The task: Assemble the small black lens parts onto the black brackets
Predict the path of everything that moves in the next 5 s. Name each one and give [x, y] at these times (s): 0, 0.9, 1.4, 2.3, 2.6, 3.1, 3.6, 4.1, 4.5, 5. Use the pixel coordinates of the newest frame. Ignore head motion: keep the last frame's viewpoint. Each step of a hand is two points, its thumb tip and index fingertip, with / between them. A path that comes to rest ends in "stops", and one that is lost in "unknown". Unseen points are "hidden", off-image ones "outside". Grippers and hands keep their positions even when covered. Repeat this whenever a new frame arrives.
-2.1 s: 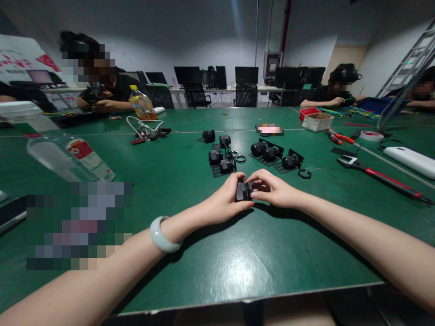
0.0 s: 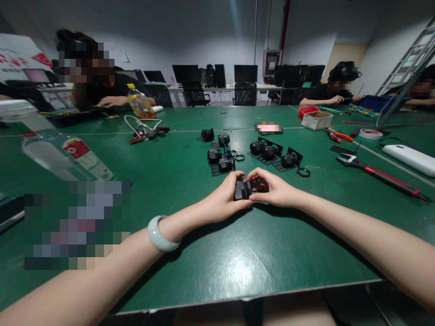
right hand: [253, 201]/[249, 183] [251, 194]/[248, 185] [250, 192]/[248, 186] [253, 202]/[248, 183] [254, 201]/[248, 183] [252, 197]/[247, 184] [251, 192]/[247, 187] [254, 201]/[248, 182] [254, 202]/[247, 183] [252, 195]/[247, 184]

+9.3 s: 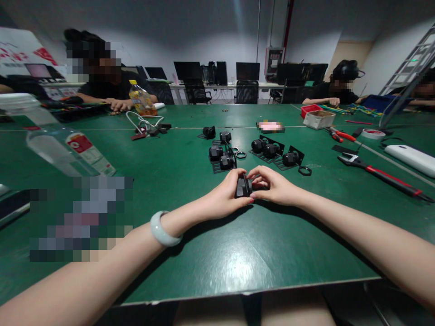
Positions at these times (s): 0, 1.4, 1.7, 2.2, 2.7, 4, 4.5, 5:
right hand: [254, 199]/[249, 181] [253, 192]/[250, 181] [255, 200]/[250, 178] [254, 199]/[249, 181] [253, 191]/[249, 183] [254, 198]/[249, 181] [253, 191]/[249, 182] [253, 187]/[250, 183]

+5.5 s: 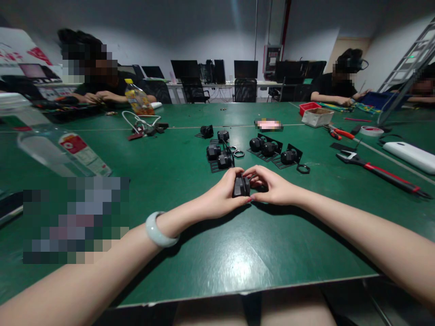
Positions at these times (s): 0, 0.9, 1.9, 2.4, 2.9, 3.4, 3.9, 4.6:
right hand: [254, 199]/[245, 179] [250, 192]/[246, 184] [251, 198]/[245, 180] [250, 191]/[245, 182] [249, 189]/[246, 183] [253, 198]/[245, 178] [251, 194]/[245, 180] [251, 192]/[245, 179]

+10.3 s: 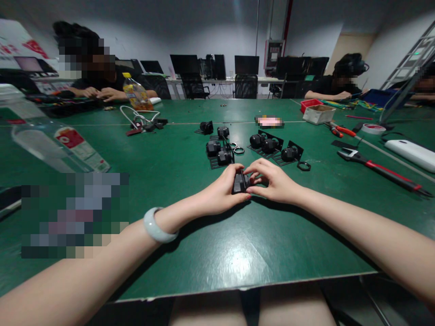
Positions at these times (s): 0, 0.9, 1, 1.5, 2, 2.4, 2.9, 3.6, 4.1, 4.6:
right hand: [253, 192]/[245, 177] [251, 186]/[245, 177] [251, 186]/[245, 177] [250, 183]/[245, 178] [250, 181]/[246, 178] [251, 192]/[244, 174] [251, 190]/[244, 176] [249, 184]/[244, 177] [252, 178]/[246, 178] [251, 195]/[245, 176]

